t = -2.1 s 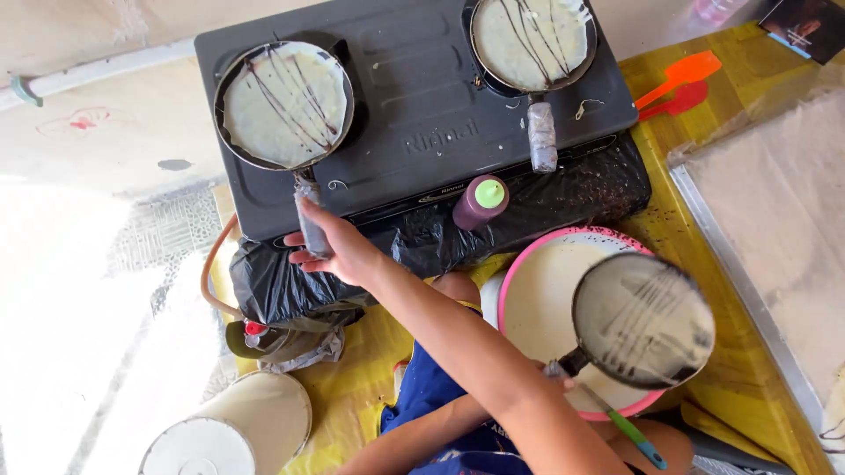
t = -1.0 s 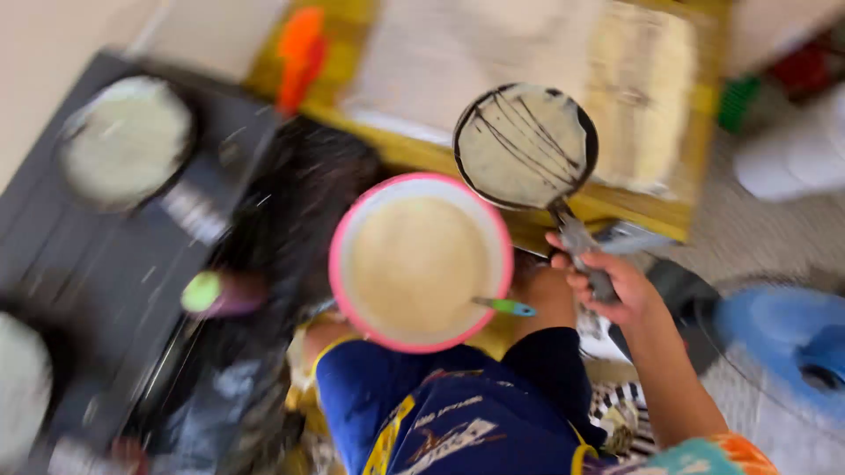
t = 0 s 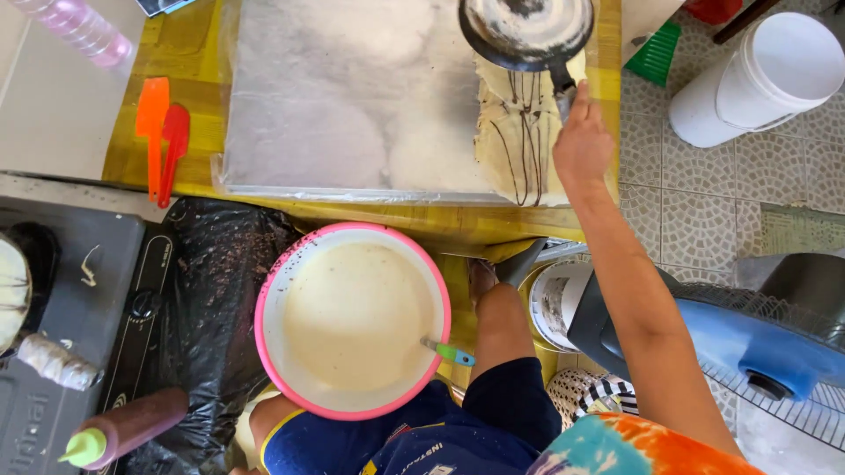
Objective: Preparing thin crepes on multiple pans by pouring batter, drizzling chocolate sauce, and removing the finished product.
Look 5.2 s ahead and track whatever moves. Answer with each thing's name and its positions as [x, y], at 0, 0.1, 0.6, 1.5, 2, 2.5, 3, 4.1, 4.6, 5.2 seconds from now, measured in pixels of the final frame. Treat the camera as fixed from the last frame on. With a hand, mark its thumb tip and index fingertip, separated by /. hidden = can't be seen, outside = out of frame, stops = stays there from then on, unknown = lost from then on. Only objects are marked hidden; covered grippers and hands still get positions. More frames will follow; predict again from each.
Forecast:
small black frying pan with wrapped handle: [527, 21] [483, 20] outside [316, 384] [370, 364] outside outside [316, 340] [266, 339] [294, 313]
chocolate sauce squeeze bottle with green cap: [128, 427] [128, 427] [225, 414] [407, 390] [461, 367] [240, 351] hidden [151, 402] stops
metal ladle with green handle: [442, 350] [442, 350] [442, 350] [442, 350] [442, 350] [442, 350] hidden [391, 342] [325, 322] [332, 355]
left hand: [283, 433]/[286, 420] [291, 432]/[292, 419] outside [351, 473]/outside [391, 448]/[392, 461] outside outside [319, 413]/[326, 432] [298, 420]/[319, 434] [320, 384]/[338, 401]
right hand: [568, 130]/[585, 85] [537, 133]/[551, 85] [235, 441]/[247, 461] [387, 432]/[382, 366] [439, 406]/[446, 347] [221, 392]/[222, 333] [321, 378]/[300, 343] [472, 343]/[451, 324] [423, 329]/[393, 318] [434, 364]/[403, 352]

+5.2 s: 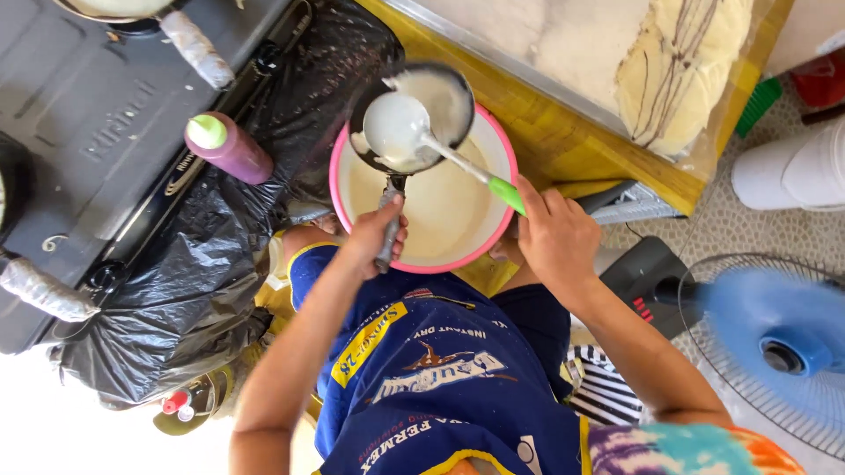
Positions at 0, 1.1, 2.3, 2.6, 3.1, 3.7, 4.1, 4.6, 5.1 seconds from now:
small black frying pan with wrapped handle: [412, 119] [422, 161] [391, 155] outside outside [157, 62] outside stops
small black frying pan with wrapped handle: [119, 8] [119, 8] [119, 8] outside outside [713, 10] outside [253, 40] [49, 264]
metal ladle with green handle: [452, 157] [507, 208] [495, 242] stops
left hand: [399, 198]/[404, 223] [375, 246]/[346, 252] [388, 236]/[384, 260] [286, 83]/[309, 121] [192, 19]/[223, 40] [166, 27]/[194, 40] [219, 64]/[264, 70] [402, 209]/[392, 182] [212, 355]/[216, 370]
right hand: [531, 209]/[518, 180] [544, 237]/[543, 225] [221, 41]/[225, 60] outside [583, 125]/[547, 114] [684, 126]/[724, 95] [699, 98]/[747, 64] [390, 176]/[367, 209] [210, 165]/[238, 114]

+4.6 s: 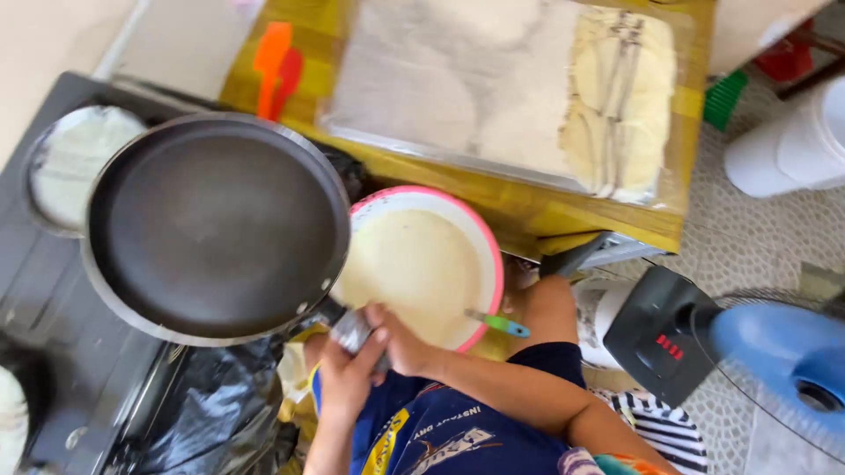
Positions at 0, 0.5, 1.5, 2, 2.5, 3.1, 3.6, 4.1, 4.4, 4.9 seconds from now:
small black frying pan with wrapped handle: [218, 230] [77, 466] [455, 276] [144, 375] [275, 343] [372, 273] [380, 266] [354, 262] [356, 237] [418, 280]
chocolate sauce squeeze bottle with green cap: [214, 304] [214, 300] [538, 317] [301, 277] [217, 319] stops
metal ladle with green handle: [492, 321] [492, 321] [492, 321] [492, 321] [492, 321] [490, 269] [438, 282] [412, 247] [419, 275] [444, 262]
left hand: [383, 337]/[370, 309] outside [449, 375]/[440, 391] [283, 456]/[286, 469] [325, 457]/[322, 463] [356, 364]/[333, 379] [369, 342]/[367, 366] [357, 348]/[375, 368] [392, 334]/[405, 349] [406, 344]/[400, 367]
right hand: [364, 311]/[352, 341] [204, 332]/[223, 276] [515, 340]/[528, 295] [296, 310]/[302, 253] [398, 310]/[393, 289] [531, 280]/[533, 272] [507, 308]/[490, 285] [487, 282]/[466, 263] [506, 315]/[479, 299] [498, 302]/[491, 277]

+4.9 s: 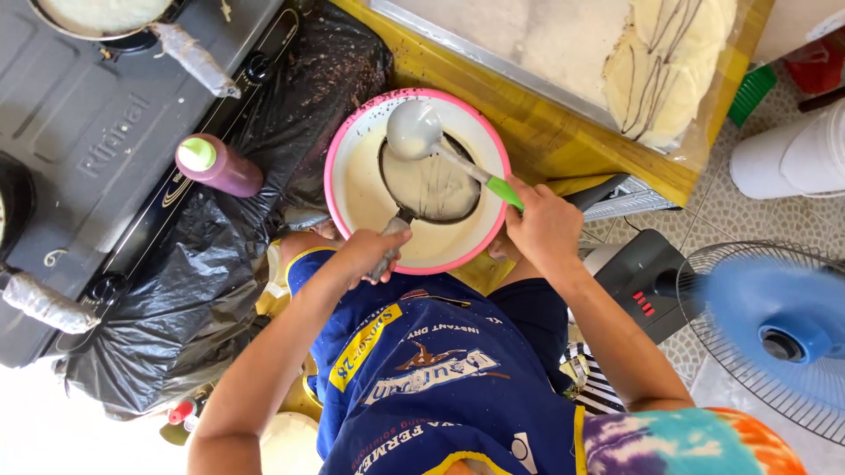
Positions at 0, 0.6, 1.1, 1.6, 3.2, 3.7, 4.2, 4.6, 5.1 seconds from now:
small black frying pan with wrapped handle: [8, 218] [8, 218] [8, 218] [8, 218] [492, 79] [701, 20] [700, 7] outside [245, 106]
small black frying pan with wrapped handle: [430, 177] [446, 165] [414, 170] [396, 179] outside hidden hidden hidden hidden
metal ladle with green handle: [462, 162] [501, 138] [480, 225] [475, 246] [496, 246] stops
left hand: [410, 232]/[398, 256] [412, 253]/[405, 274] [366, 255]/[336, 263] [356, 251]/[356, 251] [84, 330]/[104, 299] unknown
right hand: [509, 207]/[509, 180] [543, 198]/[550, 167] [506, 245]/[503, 238] [456, 263]/[469, 263] [557, 190]/[526, 178] [681, 131]/[725, 97] [717, 105]/[748, 54] [547, 63]/[548, 68] [543, 114]/[541, 105]

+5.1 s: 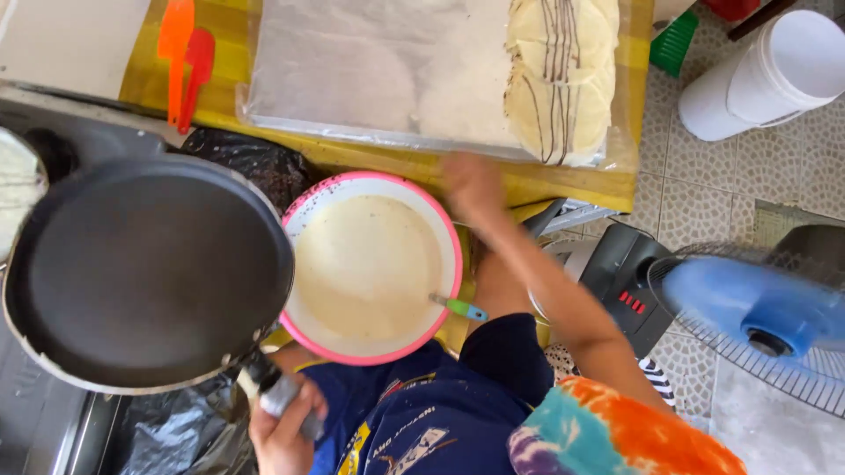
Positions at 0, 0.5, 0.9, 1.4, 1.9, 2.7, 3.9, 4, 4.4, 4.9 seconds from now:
small black frying pan with wrapped handle: [149, 274] [185, 290] [216, 286] outside [236, 358] [386, 277] [167, 380] [245, 320] [333, 269] [327, 260]
chocolate sauce squeeze bottle with green cap: [139, 348] [139, 348] [139, 348] [139, 348] [261, 341] [431, 282] [157, 339] [137, 344] stops
metal ladle with green handle: [453, 305] [453, 305] [453, 305] [453, 305] [453, 305] [453, 305] [453, 305] [453, 305] [430, 268] [402, 291]
left hand: [309, 388]/[296, 381] [320, 383]/[314, 388] [332, 380]/[326, 382] outside [278, 468]/outside [385, 392]/[388, 410] outside [289, 461]/outside [328, 381]/[311, 399] [317, 361]/[316, 386]
right hand: [448, 176]/[445, 165] [549, 75]/[546, 68] [545, 85]/[549, 85] [260, 330]/[227, 268] [262, 379]/[239, 303] [435, 319]/[419, 263] [299, 323]/[293, 294] [408, 303]/[402, 285] [466, 270]/[465, 259] [474, 290]/[461, 268]

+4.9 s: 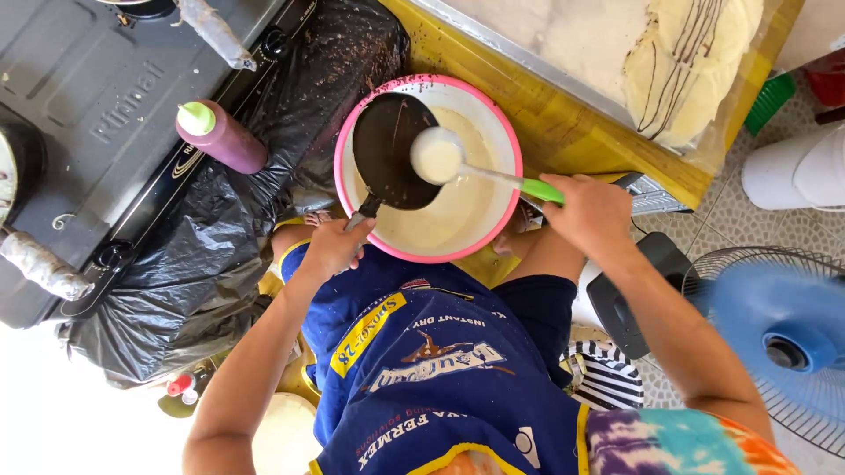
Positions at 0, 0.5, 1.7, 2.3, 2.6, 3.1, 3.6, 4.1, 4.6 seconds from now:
small black frying pan with wrapped handle: [145, 4] [145, 4] [145, 4] [145, 4] [145, 4] [145, 4] [145, 4] outside [671, 46]
small black frying pan with wrapped handle: [397, 150] [365, 130] [455, 154] [427, 156] [429, 152] [420, 154] [412, 149] outside outside
metal ladle with green handle: [488, 175] [456, 117] [513, 140] [528, 156] [490, 216] [483, 232] [494, 237] stops
left hand: [373, 223]/[360, 246] [352, 205]/[361, 233] [420, 242]/[409, 255] [401, 241]/[385, 256] [374, 239]/[344, 249] [371, 230]/[363, 236] [407, 238]/[405, 254] [222, 21]/[249, 45] [186, 6]/[215, 27]
right hand: [545, 207]/[540, 184] [524, 169]/[513, 140] [551, 198]/[559, 169] [558, 207]/[568, 186] [519, 233]/[519, 234] [480, 240]/[476, 228] [256, 36]/[265, 42] outside [642, 171]/[628, 173]

